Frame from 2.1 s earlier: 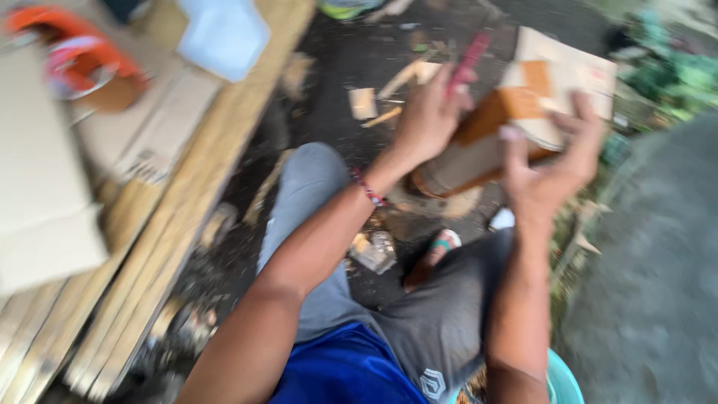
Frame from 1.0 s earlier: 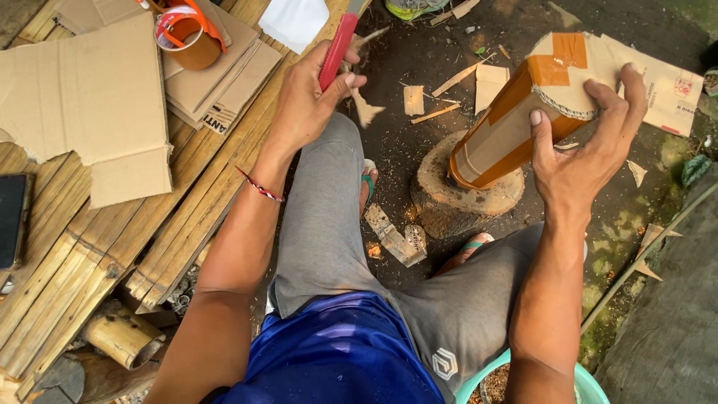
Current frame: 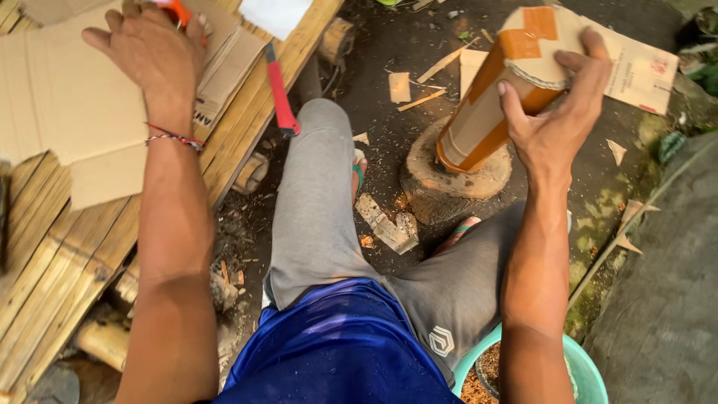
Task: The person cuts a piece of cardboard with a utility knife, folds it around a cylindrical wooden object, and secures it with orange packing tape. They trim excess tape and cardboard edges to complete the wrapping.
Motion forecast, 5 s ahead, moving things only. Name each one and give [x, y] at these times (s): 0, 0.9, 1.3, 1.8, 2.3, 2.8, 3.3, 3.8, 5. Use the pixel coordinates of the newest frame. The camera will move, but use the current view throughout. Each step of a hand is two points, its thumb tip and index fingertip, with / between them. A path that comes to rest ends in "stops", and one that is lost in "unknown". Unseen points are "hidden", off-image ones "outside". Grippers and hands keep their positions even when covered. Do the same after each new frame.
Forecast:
orange tape dispenser with tape roll: [173, 13] [272, 61] [388, 136] [440, 157] [424, 93] [491, 92] [483, 120] [444, 134] [426, 150]
cylinder wrapped in cardboard and orange tape: [503, 92] [519, 108] [515, 102] [526, 102] [526, 102] [527, 125] [515, 132] [504, 128] [526, 118]
left hand: [195, 19]/[143, 15] [274, 126]/[281, 92] [360, 144]/[376, 149] [404, 179]/[411, 168] [391, 101]/[398, 109] [470, 87]/[474, 102] [459, 125]/[465, 130] [434, 134]/[432, 141] [406, 157]/[415, 162]
right hand: [504, 86]/[568, 55] [505, 107]/[579, 65] [543, 82]/[576, 66] [552, 113]/[524, 109] [635, 12]/[629, 20] [608, 83]/[599, 90] [577, 42]/[572, 58] [523, 59]/[552, 36] [514, 128]/[582, 57]

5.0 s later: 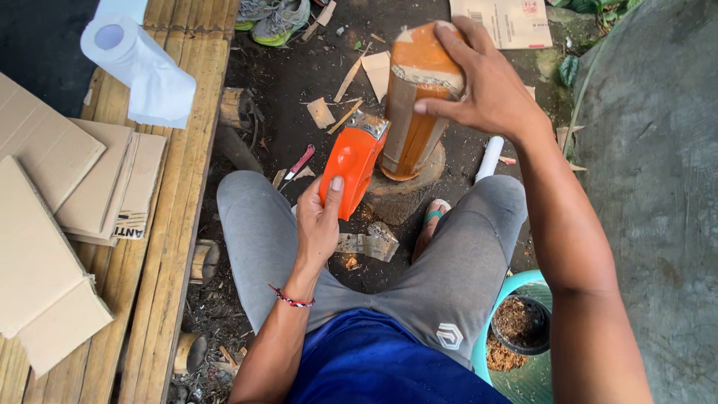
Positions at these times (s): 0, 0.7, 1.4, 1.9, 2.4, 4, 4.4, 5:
orange tape dispenser with tape roll: [353, 164] [396, 181] [415, 150] [405, 105] [398, 122] [323, 190] [311, 181] [357, 143]
cylinder wrapped in cardboard and orange tape: [418, 103] [410, 94] [410, 94] [429, 97] [424, 103] [396, 105] [432, 111] [438, 160]
left hand: [336, 181]/[349, 178] [375, 214]/[376, 192] [398, 190]/[387, 176] [395, 122]/[396, 129] [383, 150]/[383, 148] [313, 193]/[318, 202] [300, 187]/[312, 188] [347, 158]/[348, 154]
right hand: [418, 110]/[443, 26] [478, 78]/[465, 62] [447, 85]/[439, 87] [451, 35]/[448, 43] [408, 17]/[427, 37] [384, 94]/[427, 44] [394, 128]/[405, 70] [369, 138]/[383, 101]

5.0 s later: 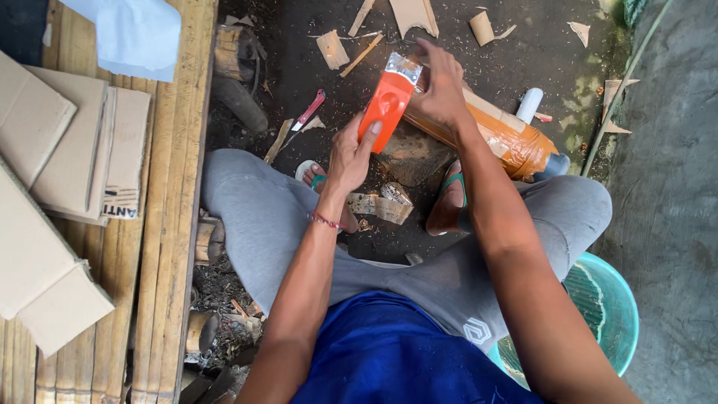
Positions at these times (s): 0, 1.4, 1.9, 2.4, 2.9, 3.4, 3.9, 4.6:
orange tape dispenser with tape roll: [388, 103] [385, 134] [380, 137] [380, 146] [383, 136] [386, 94] [397, 86] [401, 86]
cylinder wrapped in cardboard and orange tape: [485, 130] [477, 106] [475, 112] [475, 121] [475, 129] [478, 97] [483, 124] [489, 117]
left hand: [376, 124]/[376, 115] [374, 148]/[371, 140] [373, 145]/[373, 151] [374, 151]/[373, 154] [376, 142]/[375, 153] [378, 100]/[378, 101] [392, 86]/[384, 101] [399, 84]/[388, 100]
right hand: [400, 91]/[422, 42] [410, 46]/[409, 55] [407, 51]/[412, 57] [425, 56]/[437, 69] [441, 140]/[432, 87] [421, 120]/[424, 47] [412, 135]/[430, 63] [420, 132]/[435, 67]

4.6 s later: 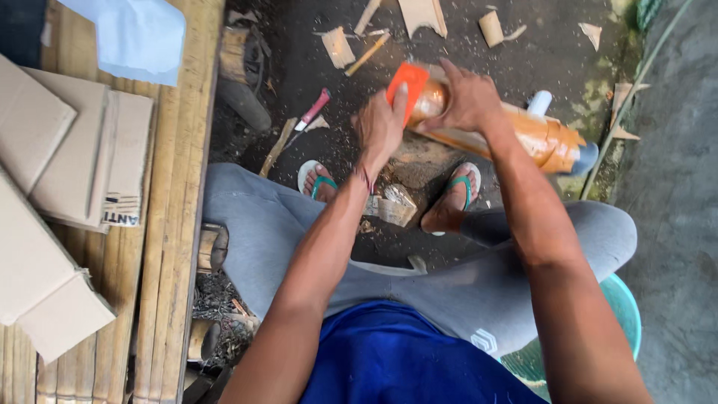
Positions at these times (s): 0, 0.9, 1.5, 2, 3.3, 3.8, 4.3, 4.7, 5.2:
orange tape dispenser with tape roll: [406, 90] [403, 133] [414, 148] [414, 148] [414, 148] [414, 148] [414, 148] [408, 126] [453, 188]
cylinder wrapped in cardboard and orange tape: [498, 123] [490, 116] [578, 352] outside [445, 385] [475, 378] [559, 255] [527, 255] [492, 278]
left hand: [404, 89]/[393, 104] [410, 142]/[394, 132] [491, 327]/[534, 189] outside/[473, 350] [433, 363]/[412, 315] [467, 368]/[465, 334] [459, 95]/[435, 57] [410, 149]/[398, 130] [420, 199]/[415, 185]
right hand: [425, 138]/[442, 69] [436, 114]/[468, 39] [494, 337]/[641, 241] [500, 373]/[487, 307] [449, 355]/[459, 286] [509, 341]/[497, 250] [558, 262]/[555, 200] [554, 259]/[543, 218] [528, 280]/[507, 230]

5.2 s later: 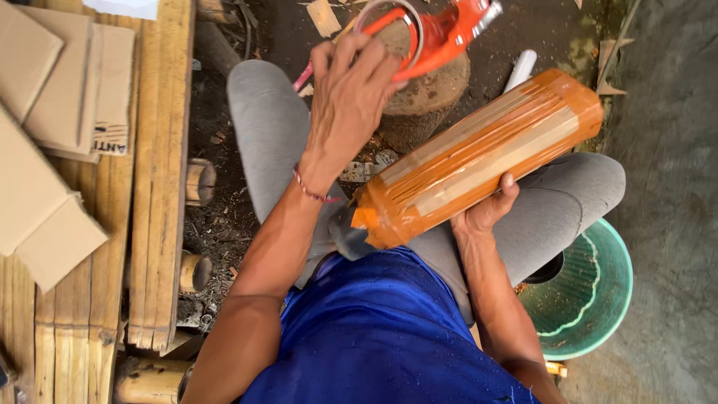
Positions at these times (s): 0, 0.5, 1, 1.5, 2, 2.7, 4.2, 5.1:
orange tape dispenser with tape roll: [426, 36] [404, 101] [334, 113] [353, 197] [425, 248] [457, 229] [288, 341] [292, 318]
cylinder wrapped in cardboard and orange tape: [473, 159] [460, 159] [429, 144] [431, 137] [431, 137] [431, 137] [438, 117] [421, 164]
left hand: [402, 83]/[395, 62] [377, 138]/[375, 114] [335, 155]/[337, 144] [332, 244]/[327, 222] [398, 292]/[387, 266] [427, 263]/[430, 230] [273, 362]/[271, 359] [284, 329]/[281, 334]
right hand: [510, 174]/[489, 138] [500, 176]/[480, 136] [473, 160]/[435, 130] [463, 192]/[463, 171] [512, 206]/[491, 209] [606, 43]/[609, 50] [489, 43]/[499, 25] [349, 287]/[310, 237]

